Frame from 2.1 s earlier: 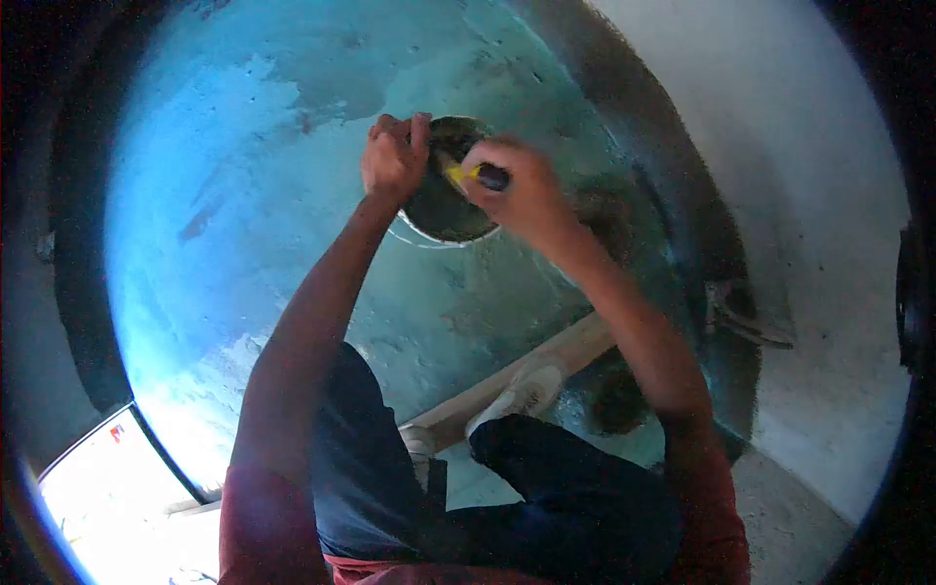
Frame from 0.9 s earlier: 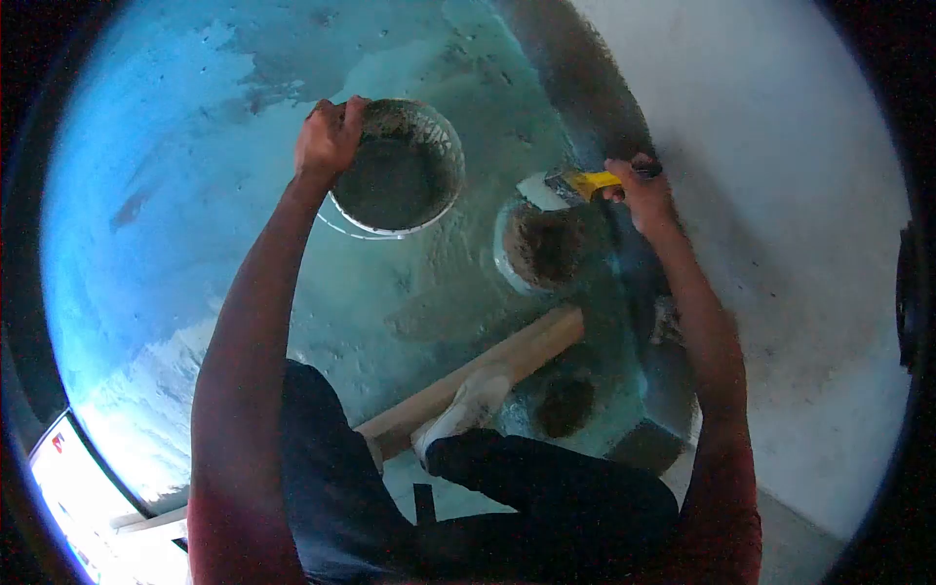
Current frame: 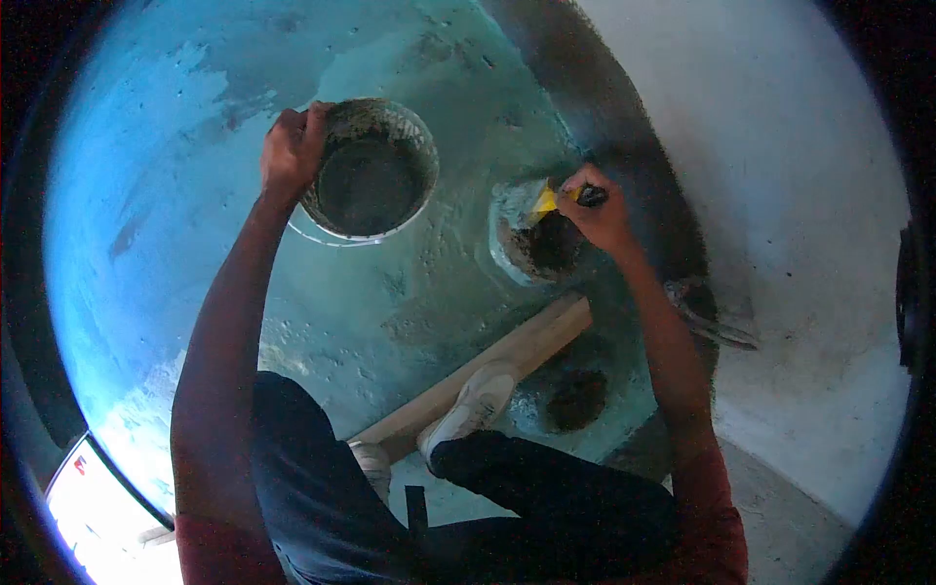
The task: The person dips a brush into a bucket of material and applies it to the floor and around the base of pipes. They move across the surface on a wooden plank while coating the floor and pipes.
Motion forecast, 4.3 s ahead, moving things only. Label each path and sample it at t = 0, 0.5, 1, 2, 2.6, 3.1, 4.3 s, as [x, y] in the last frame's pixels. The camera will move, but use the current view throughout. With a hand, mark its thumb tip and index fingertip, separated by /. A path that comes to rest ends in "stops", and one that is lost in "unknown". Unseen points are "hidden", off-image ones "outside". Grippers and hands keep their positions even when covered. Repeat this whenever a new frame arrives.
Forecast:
yellow-handled paint brush: [547, 200] [606, 184] [507, 223] [503, 236] [530, 75] [361, 172] [538, 278]
right hand: [560, 196]/[573, 192] [626, 165]/[637, 169] [512, 206]/[520, 198] [502, 221]/[508, 198] [570, 56]/[588, 52] [365, 185]/[354, 174] [557, 294]/[564, 281]

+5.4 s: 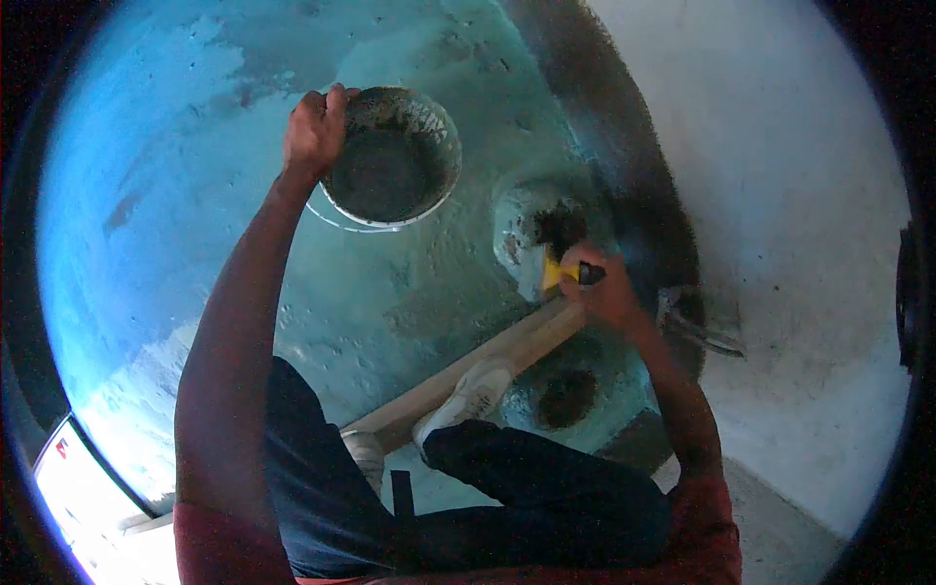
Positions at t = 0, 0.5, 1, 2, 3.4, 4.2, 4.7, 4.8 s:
yellow-handled paint brush: [553, 272] [581, 182] [519, 273] [501, 268] [524, 279] [495, 283] [548, 181] [533, 198]
right hand: [567, 281]/[572, 268] [586, 200]/[595, 188] [524, 290]/[528, 276] [500, 281]/[493, 258] [519, 316]/[514, 297] [487, 293]/[485, 274] [548, 180]/[559, 168] [530, 214]/[540, 199]

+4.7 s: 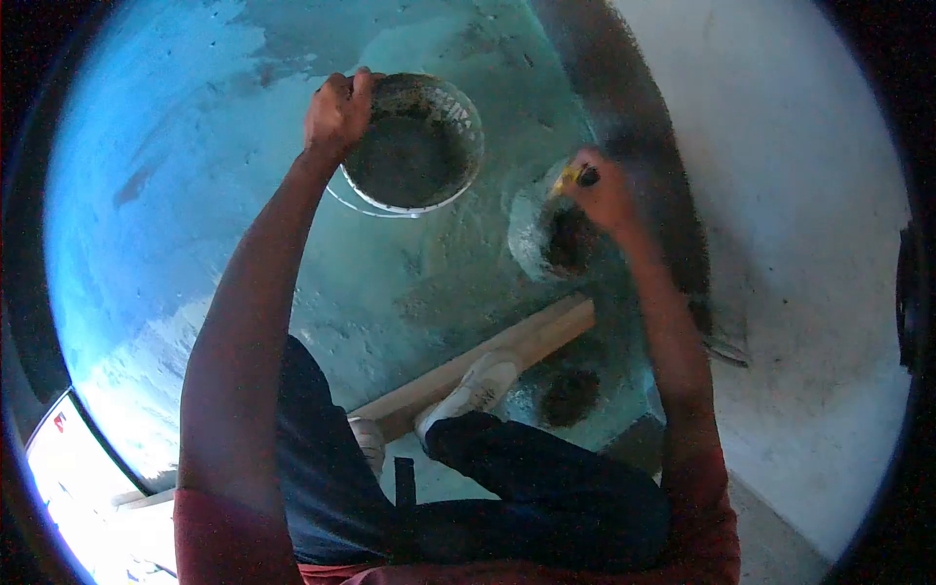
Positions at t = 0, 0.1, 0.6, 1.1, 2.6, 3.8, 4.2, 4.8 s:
yellow-handled paint brush: [567, 178] [552, 195] [529, 270] [552, 187] [561, 280] [555, 183] [574, 179] [588, 169]
right hand: [568, 178]/[580, 167] [548, 210]/[559, 196] [539, 315]/[532, 296] [541, 201]/[551, 191] [561, 316]/[569, 299] [567, 194]/[575, 175] [586, 184]/[594, 173] [596, 148]/[609, 146]

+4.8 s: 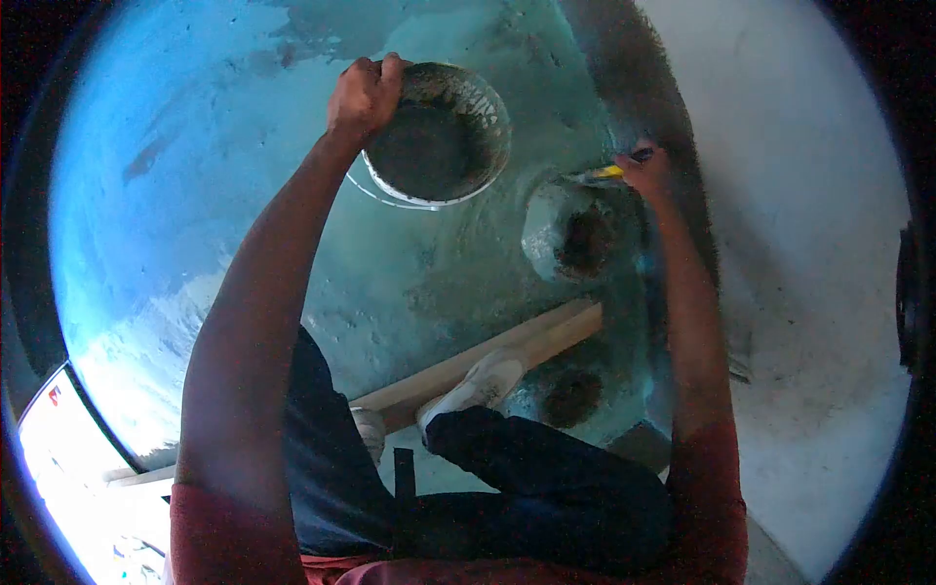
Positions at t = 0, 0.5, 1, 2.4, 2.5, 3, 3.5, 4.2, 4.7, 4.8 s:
yellow-handled paint brush: [607, 173] [558, 207] [542, 294] [560, 188] [570, 190] [539, 166] [577, 220] [555, 250] [544, 203] [563, 178]
right hand: [616, 152]/[629, 152] [561, 210]/[571, 197] [535, 329]/[531, 313] [572, 184]/[581, 175] [582, 185]/[589, 173] [556, 172]/[564, 159] [590, 228]/[589, 211] [573, 277]/[570, 264] [562, 212]/[561, 200] [576, 183]/[578, 171]

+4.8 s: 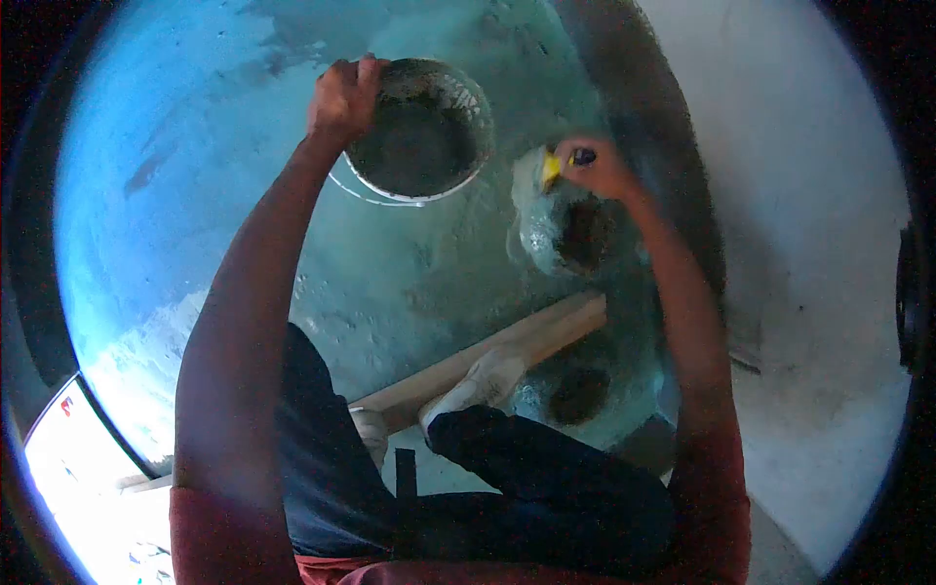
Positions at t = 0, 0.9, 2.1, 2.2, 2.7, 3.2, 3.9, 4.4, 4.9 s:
yellow-handled paint brush: [550, 168] [620, 261] [505, 189] [504, 185] [599, 260] [648, 295] [651, 263] [640, 295] [629, 292]
white bucket of coating: [417, 129] [400, 137] [530, 186] [532, 187] [513, 175] [501, 170] [493, 166] [482, 158] [492, 164]
left hand: [376, 60]/[374, 71] [360, 61]/[363, 70] [555, 122]/[541, 111] [557, 124]/[544, 113] [538, 109]/[523, 101] [533, 104]/[522, 95] [520, 95]/[513, 88] [505, 87]/[497, 82] [514, 90]/[510, 85]
right hand: [564, 173]/[565, 160] [631, 272]/[636, 274] [496, 202]/[506, 185] [494, 196]/[506, 178] [614, 294]/[610, 291] [647, 317]/[645, 317] [653, 276]/[660, 278] [644, 304]/[651, 304] [637, 303]/[635, 310]

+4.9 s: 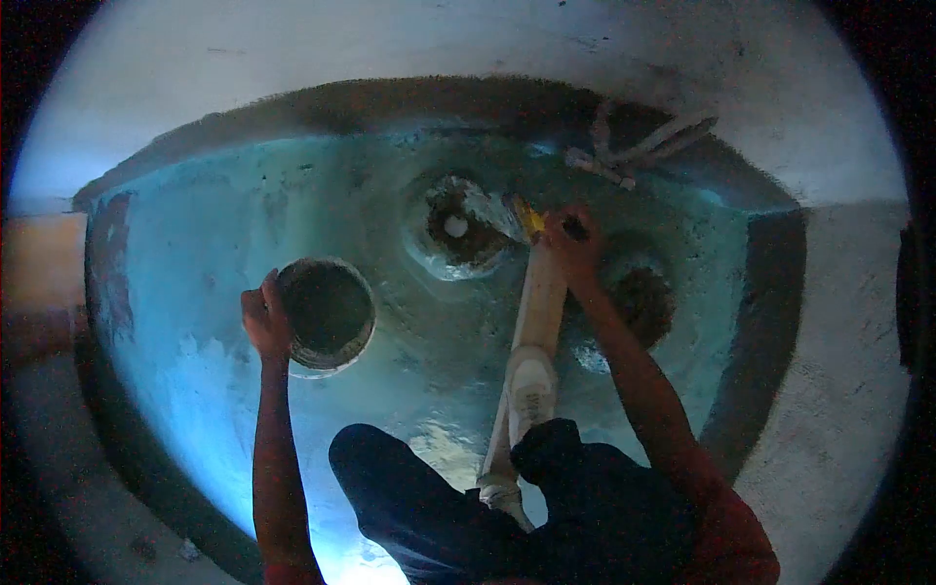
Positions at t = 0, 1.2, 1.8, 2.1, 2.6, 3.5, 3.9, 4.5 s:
yellow-handled paint brush: [529, 219] [521, 273] [468, 306] [460, 317] [521, 277] [511, 303] [447, 327] [540, 260]
right hand: [547, 215]/[556, 222] [528, 302]/[534, 289] [475, 352]/[476, 343] [478, 356]/[479, 347] [520, 323]/[525, 312] [512, 355]/[514, 350] [462, 372]/[462, 363] [541, 293]/[550, 284]

